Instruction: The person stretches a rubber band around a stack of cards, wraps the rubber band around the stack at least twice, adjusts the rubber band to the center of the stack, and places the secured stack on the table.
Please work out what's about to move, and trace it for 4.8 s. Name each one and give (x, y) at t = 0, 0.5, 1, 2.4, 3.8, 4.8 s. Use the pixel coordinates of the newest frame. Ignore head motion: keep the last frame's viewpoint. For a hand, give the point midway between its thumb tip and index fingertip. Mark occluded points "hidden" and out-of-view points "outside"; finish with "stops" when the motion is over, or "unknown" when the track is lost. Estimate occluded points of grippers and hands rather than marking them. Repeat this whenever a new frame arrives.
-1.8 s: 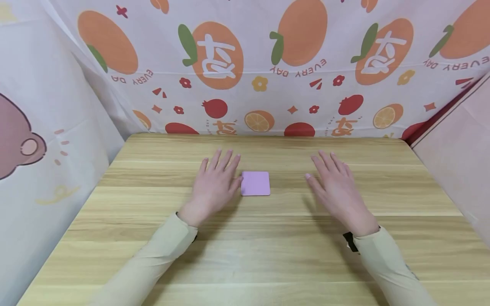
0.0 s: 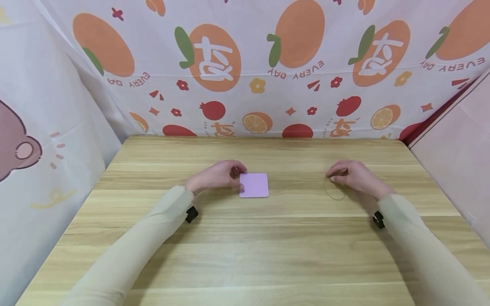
thin tan rubber band: (335, 189) (335, 189) (335, 189) (337, 188) (302, 173) (274, 173)
left hand: (232, 181) (236, 185) (236, 188) (236, 183) (237, 175) (244, 176)
right hand: (317, 177) (316, 178) (316, 179) (319, 176) (287, 163) (259, 172)

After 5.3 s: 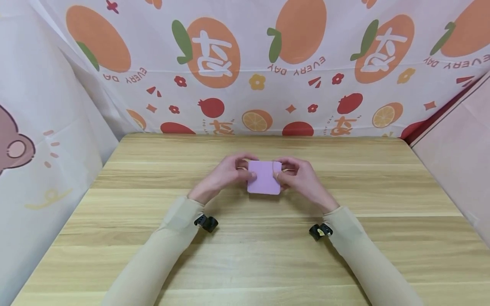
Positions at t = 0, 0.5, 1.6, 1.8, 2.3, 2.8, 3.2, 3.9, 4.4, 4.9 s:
stack of pink square cards: (264, 177) (265, 171) (254, 152) (249, 150) (245, 153) (249, 155) (250, 155) (255, 154) (263, 164) (266, 170)
thin tan rubber band: (274, 170) (277, 166) (265, 159) (261, 159) (257, 162) (263, 157) (264, 155) (266, 154) (273, 165) (275, 173)
left hand: (245, 170) (243, 176) (233, 158) (230, 155) (226, 158) (230, 160) (232, 160) (235, 158) (241, 167) (240, 174)
right hand: (262, 169) (264, 167) (253, 187) (251, 190) (245, 173) (261, 157) (261, 161) (266, 164) stops

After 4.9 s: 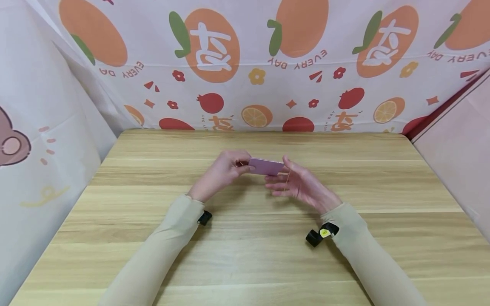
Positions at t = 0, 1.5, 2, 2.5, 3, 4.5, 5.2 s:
stack of pink square cards: (266, 167) (264, 164) (262, 165) (261, 167) (260, 168) (269, 173) (274, 180)
thin tan rubber band: (275, 169) (275, 162) (274, 164) (272, 166) (270, 168) (278, 175) (281, 181)
left hand: (240, 171) (240, 168) (238, 169) (238, 172) (238, 173) (250, 172) (251, 178)

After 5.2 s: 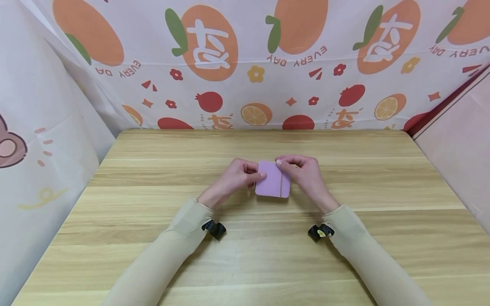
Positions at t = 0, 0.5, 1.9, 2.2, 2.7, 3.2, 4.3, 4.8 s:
stack of pink square cards: (273, 179) (271, 174) (260, 158) (261, 158) (265, 159) (263, 159) (273, 174) (274, 176)
thin tan rubber band: (281, 180) (279, 175) (267, 158) (268, 158) (269, 158) (269, 158) (278, 174) (279, 177)
left hand: (250, 178) (248, 174) (237, 157) (238, 158) (242, 158) (241, 158) (251, 172) (251, 176)
right hand: (265, 161) (267, 158) (258, 175) (257, 176) (255, 176) (255, 175) (269, 157) (267, 159)

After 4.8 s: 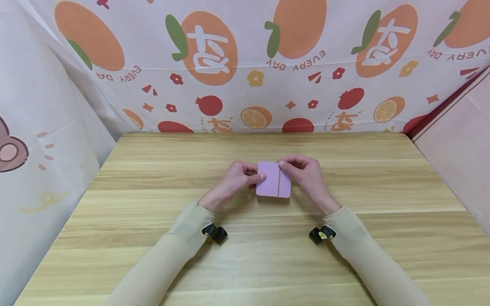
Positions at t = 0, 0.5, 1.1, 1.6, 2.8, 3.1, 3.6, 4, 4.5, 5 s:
stack of pink square cards: (274, 179) (275, 182) (270, 173) (263, 163) (265, 164) (266, 166) (273, 176) (275, 182) (276, 185) (273, 178)
thin tan rubber band: (279, 180) (280, 183) (275, 173) (268, 163) (268, 164) (269, 165) (275, 176) (277, 183) (277, 185) (274, 178)
left hand: (251, 179) (254, 181) (248, 171) (241, 163) (242, 165) (244, 166) (250, 175) (254, 182) (256, 182) (250, 177)
right hand: (267, 162) (265, 165) (266, 162) (258, 172) (254, 182) (255, 175) (268, 160) (266, 166) (266, 167) (268, 163)

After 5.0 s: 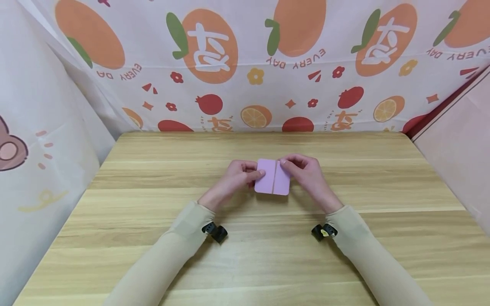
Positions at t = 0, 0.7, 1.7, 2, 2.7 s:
stack of pink square cards: (273, 177) (264, 168) (268, 170) (268, 169) (267, 175)
thin tan rubber band: (274, 177) (266, 168) (269, 170) (269, 169) (268, 175)
left hand: (250, 176) (242, 167) (245, 176) (246, 175) (243, 182)
right hand: (268, 161) (258, 173) (262, 174) (262, 173) (261, 179)

